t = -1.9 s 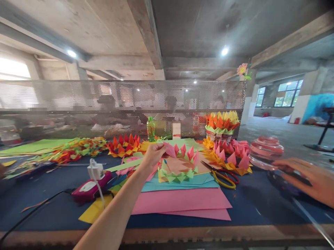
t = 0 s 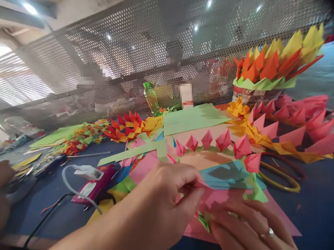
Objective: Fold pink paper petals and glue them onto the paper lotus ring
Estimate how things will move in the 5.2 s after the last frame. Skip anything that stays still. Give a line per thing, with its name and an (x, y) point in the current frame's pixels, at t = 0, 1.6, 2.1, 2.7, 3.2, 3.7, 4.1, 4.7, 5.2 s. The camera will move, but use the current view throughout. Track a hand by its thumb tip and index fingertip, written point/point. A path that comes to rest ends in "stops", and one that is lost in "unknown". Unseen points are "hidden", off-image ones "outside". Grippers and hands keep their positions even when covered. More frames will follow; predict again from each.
folded pink paper petal: (204, 187) (211, 209) (211, 206) (212, 211) (209, 212) (209, 212) (209, 213) (208, 217) (208, 217)
left hand: (200, 189)/(208, 196) (203, 210)/(201, 232) (206, 210)/(202, 228) (219, 219)/(213, 229) (209, 220)/(211, 230) (209, 222)/(208, 231) (205, 231)/(220, 229) (208, 228)/(232, 211) (220, 242)/(235, 192)

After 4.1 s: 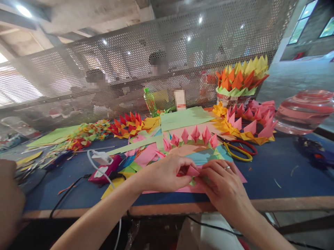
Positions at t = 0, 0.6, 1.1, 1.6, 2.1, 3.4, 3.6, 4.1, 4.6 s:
green and pink paper lotus ring: (192, 152) (191, 152) (191, 151) (185, 133) (185, 133) (180, 136) stops
left hand: (190, 179)/(199, 179) (192, 177)/(206, 167) (197, 178)/(206, 152) (183, 148)/(182, 155) (185, 131)/(189, 137) (178, 138)/(181, 138) (178, 139)/(181, 139) (179, 140)/(182, 140) (177, 139)/(179, 139)
right hand: (200, 175)/(199, 177) (200, 177)/(199, 177) (199, 177)/(198, 179) (190, 129)/(194, 133) (187, 125)/(186, 126) (182, 137)/(184, 138) (182, 136)/(183, 136) (180, 138)/(181, 137) (182, 139)/(185, 139)

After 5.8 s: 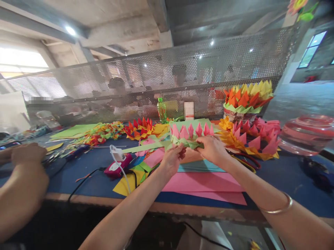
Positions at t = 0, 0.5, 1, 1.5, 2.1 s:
green and pink paper lotus ring: (192, 136) (191, 129) (198, 116) (195, 133) (196, 134)
small pink paper square: hidden hidden hidden (159, 155) (197, 161)
left hand: (181, 142)/(183, 143) (175, 148)/(176, 148) (164, 142)/(164, 141) (162, 156)/(160, 153) (187, 160)/(186, 164)
right hand: (193, 147)/(195, 141) (190, 133)/(190, 126) (192, 127)/(193, 121) (190, 145)/(191, 138) (206, 159)/(212, 164)

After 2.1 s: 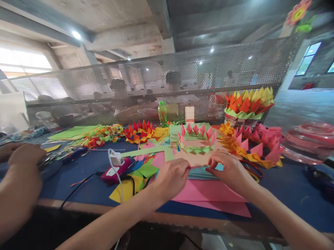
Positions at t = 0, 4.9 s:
small pink paper square: (198, 167) (206, 185)
left hand: (188, 167)/(187, 171) (201, 181)/(199, 190)

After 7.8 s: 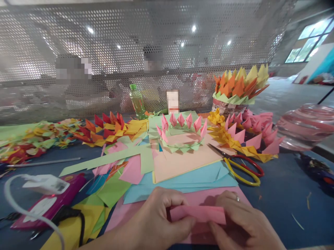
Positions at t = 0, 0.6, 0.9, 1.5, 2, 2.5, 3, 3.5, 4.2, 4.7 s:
small pink paper square: (198, 214) (195, 209) (193, 205) (199, 217) (208, 206) (209, 206) (202, 200) (198, 207) (196, 222) (202, 225)
right hand: (215, 217)/(214, 229) (220, 214)/(230, 231) (226, 212)/(231, 226) (204, 225)/(206, 223) (211, 210)/(212, 211) (215, 212)/(215, 213) (222, 206)/(217, 201) (223, 207)/(215, 204) (222, 211)/(211, 204) (219, 213)/(209, 203)

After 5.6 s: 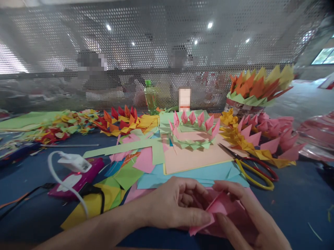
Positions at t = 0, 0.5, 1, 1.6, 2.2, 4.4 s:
small pink paper square: (211, 213) (206, 210) (202, 218) (205, 220) (206, 220) (208, 209)
left hand: (216, 226)/(212, 205) (207, 214)/(207, 191) (206, 213)/(209, 190) (218, 236)/(215, 227) (213, 231)/(209, 228) unknown
right hand: (220, 209)/(216, 186) (221, 206)/(217, 183) (213, 212)/(214, 180) (216, 209)/(212, 181) (213, 215)/(208, 184) (219, 204)/(218, 179)

